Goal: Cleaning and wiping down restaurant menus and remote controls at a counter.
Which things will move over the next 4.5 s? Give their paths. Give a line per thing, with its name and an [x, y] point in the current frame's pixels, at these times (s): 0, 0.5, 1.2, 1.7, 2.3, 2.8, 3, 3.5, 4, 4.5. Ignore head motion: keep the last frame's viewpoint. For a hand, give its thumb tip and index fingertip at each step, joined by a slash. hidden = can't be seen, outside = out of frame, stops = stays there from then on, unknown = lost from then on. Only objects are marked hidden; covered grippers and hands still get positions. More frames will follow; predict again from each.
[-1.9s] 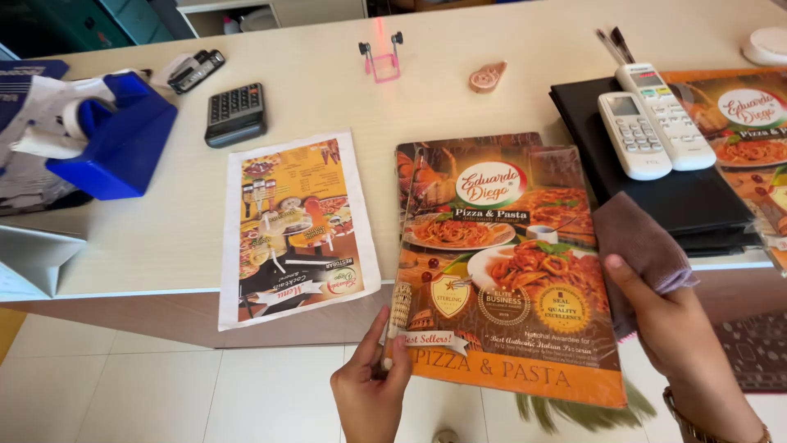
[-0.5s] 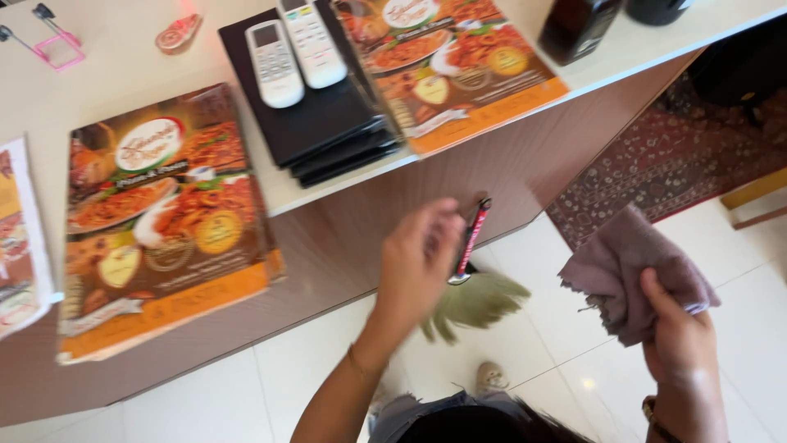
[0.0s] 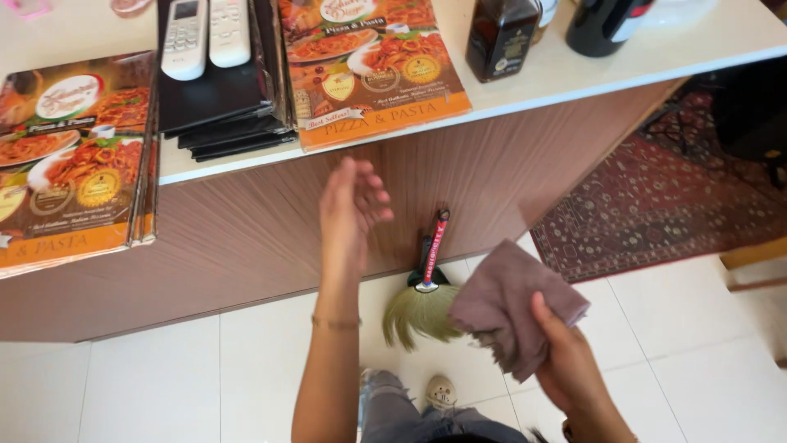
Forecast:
mauve cleaning cloth: [514, 308] [486, 279] [463, 209] [472, 206] [533, 233] [585, 324] [581, 347] [475, 338] [325, 385] [314, 394]
orange Pizza & Pasta menu with cocktail sheet on back: [366, 52] [366, 52] [370, 99] [388, 119] [422, 208] [452, 276] [446, 308] [367, 351] [337, 338] [354, 368]
left hand: [343, 163]/[368, 169] [371, 251]/[392, 240] [304, 184]/[344, 199] [345, 220]/[360, 233] [369, 332]/[387, 346] [392, 436]/[408, 427] [356, 432]/[378, 385] outside/[353, 419] [282, 442]/[322, 402] outside/[332, 409]
right hand: [544, 298]/[518, 288] [530, 267]/[490, 257] [481, 186]/[466, 183] [515, 193]/[473, 234] [522, 254]/[492, 235] [573, 350]/[542, 318] [571, 377]/[538, 333] [465, 351]/[466, 300] [342, 429]/[302, 377] [338, 435]/[295, 383]

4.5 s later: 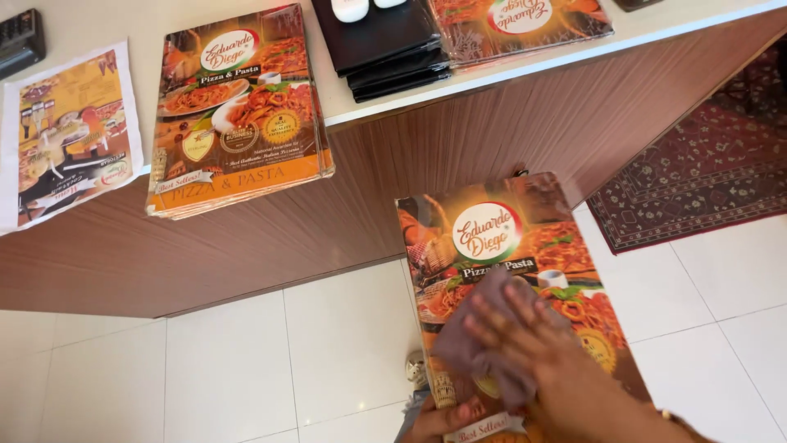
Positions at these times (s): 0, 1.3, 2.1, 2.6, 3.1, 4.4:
mauve cleaning cloth: [486, 338] [447, 216] [539, 271] [565, 285] [614, 288] [507, 232]
orange Pizza & Pasta menu with cocktail sheet on back: [516, 314] [503, 285] [457, 264] [450, 264] [519, 275] [478, 283]
left hand: [465, 401]/[484, 361] [496, 379]/[499, 326] [469, 358]/[465, 310] [454, 356]/[453, 317] [478, 359]/[464, 315] [399, 325]/[427, 310]
right hand: [515, 380]/[471, 326] [454, 236]/[434, 203] [535, 287]/[530, 256] [565, 307]/[548, 278] [583, 303]/[560, 297] [498, 264]/[495, 218]

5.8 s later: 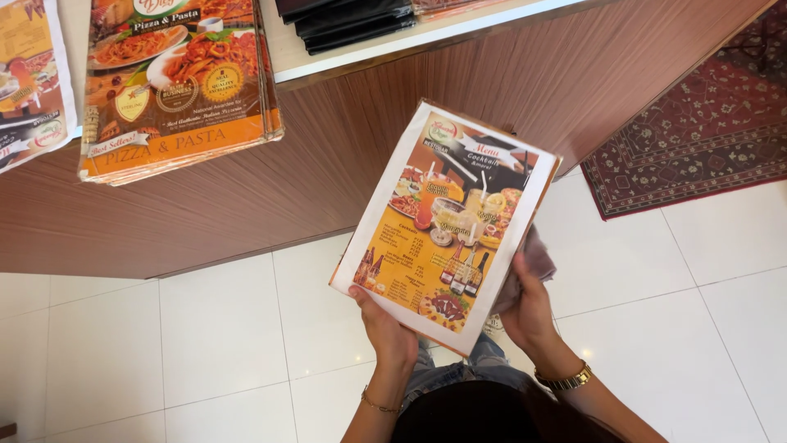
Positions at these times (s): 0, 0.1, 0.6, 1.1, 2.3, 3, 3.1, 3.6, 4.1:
mauve cleaning cloth: [531, 265] [529, 274] [558, 246] [552, 227] [443, 295] [453, 237] [448, 236] [388, 164] [383, 222]
orange Pizza & Pasta menu with cocktail sheet on back: [449, 228] [455, 225] [479, 198] [455, 195] [360, 237] [325, 217] [311, 225] [245, 143] [228, 109]
left hand: [351, 292]/[374, 270] [354, 290]/[379, 268] [367, 281]/[342, 265] [437, 322]/[433, 279] [352, 354]/[352, 337] [346, 369]/[340, 333] [330, 364]/[327, 321] [252, 248]/[265, 223] [257, 211]/[271, 201]
right hand: [521, 259]/[499, 248] [503, 273]/[486, 261] [530, 250]/[521, 226] [521, 239]/[504, 214] [436, 271]/[406, 267] [413, 267]/[405, 231] [411, 262]/[407, 232] [389, 166]/[358, 160] [415, 205]/[397, 192]

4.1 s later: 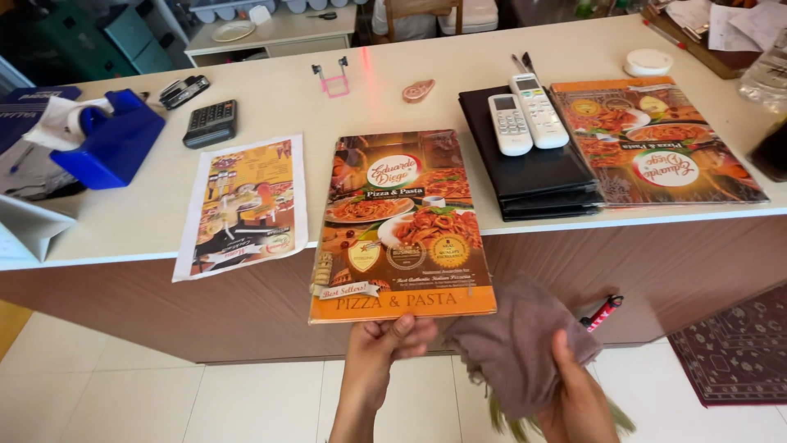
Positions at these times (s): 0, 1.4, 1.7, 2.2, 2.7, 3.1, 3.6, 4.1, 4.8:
mauve cleaning cloth: [523, 345] outside outside [687, 296] [657, 288] [667, 294] [685, 325] [736, 393] hidden
orange Pizza & Pasta menu with cocktail sheet on back: [401, 221] [395, 191] stops
orange Pizza & Pasta menu with brown back: [646, 138] [646, 138] [646, 138] [646, 138] [646, 138] [645, 164] [651, 200] [718, 263] [681, 351]
left hand: [405, 313]/[413, 304] [754, 336]/[743, 322] [733, 310]/[722, 299] [658, 252]/[653, 243] [640, 230]/[633, 195] [631, 242]/[645, 220] [667, 282]/[681, 263] [760, 373]/[770, 349] outside
right hand: [567, 336]/[534, 316] outside outside/[776, 295] [743, 282]/[692, 274] [709, 275]/[662, 268] [715, 271]/[663, 265] [724, 292]/[675, 280] [756, 343]/[712, 322] outside/[702, 402]

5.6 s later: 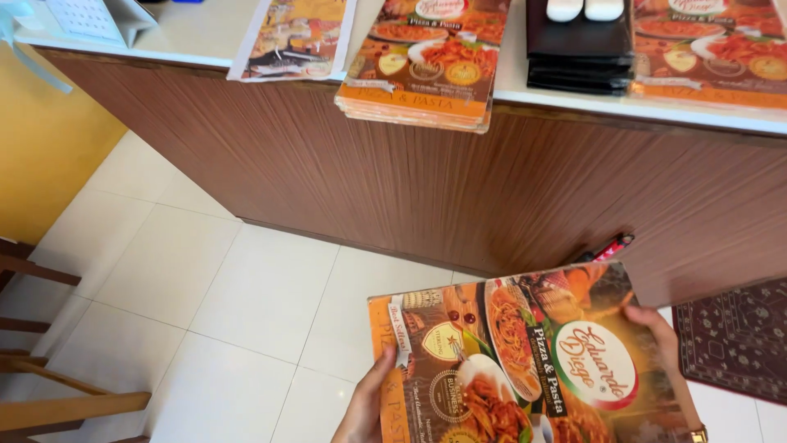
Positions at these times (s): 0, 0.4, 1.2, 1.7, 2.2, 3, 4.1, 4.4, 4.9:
mauve cleaning cloth: hidden hidden [543, 312] [500, 300] [515, 285] [664, 280] [479, 351] [533, 327] [524, 281]
orange Pizza & Pasta menu with brown back: [529, 369] [491, 329] [523, 309] [547, 330] [551, 332] [544, 333] [524, 332] [498, 322] [533, 349]
left hand: [386, 340]/[410, 343] [380, 348]/[421, 339] [440, 351]/[485, 345] [464, 364]/[484, 341] [468, 358]/[493, 351] [439, 374]/[488, 359] [434, 317]/[448, 311] [419, 320]/[441, 317] [441, 330]/[463, 327]
right hand: [666, 303]/[623, 289] [639, 338]/[601, 325] [541, 350]/[540, 306] [487, 337]/[480, 301] [498, 324]/[496, 283] [667, 300]/[616, 282] [465, 385]/[462, 336] [522, 348]/[520, 308] [506, 307]/[511, 266]

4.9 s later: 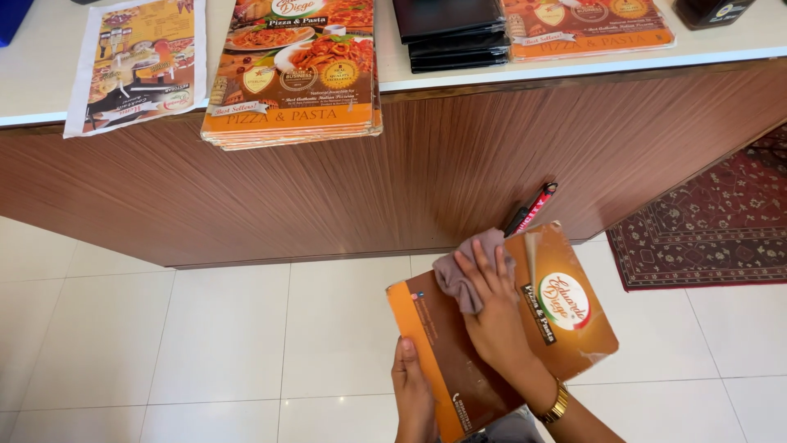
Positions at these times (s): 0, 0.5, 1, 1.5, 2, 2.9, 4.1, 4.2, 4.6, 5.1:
mauve cleaning cloth: [472, 268] [479, 298] [524, 268] [469, 267] [536, 300] [594, 309] [556, 303] [524, 282] [442, 210] [444, 215]
orange Pizza & Pasta menu with brown back: [498, 332] [478, 308] [440, 296] [459, 313] [464, 290] [484, 283] [395, 216] [377, 191] [319, 134] [334, 92]
left hand: [405, 340]/[427, 328] [386, 328]/[408, 315] [357, 329]/[379, 315] [408, 336]/[414, 320] [471, 384]/[468, 341] [414, 333]/[399, 305] [320, 311]/[305, 281] [290, 272]/[285, 246] [224, 185]/[230, 172] [233, 136]/[229, 139]
right hand: [461, 299]/[456, 257] [479, 323]/[471, 276] [522, 292]/[517, 255] [458, 293]/[463, 247] [557, 292]/[503, 271] [561, 324]/[554, 293] [534, 340]/[530, 283] [501, 308]/[504, 255] [415, 216]/[435, 181] [457, 205]/[459, 189]

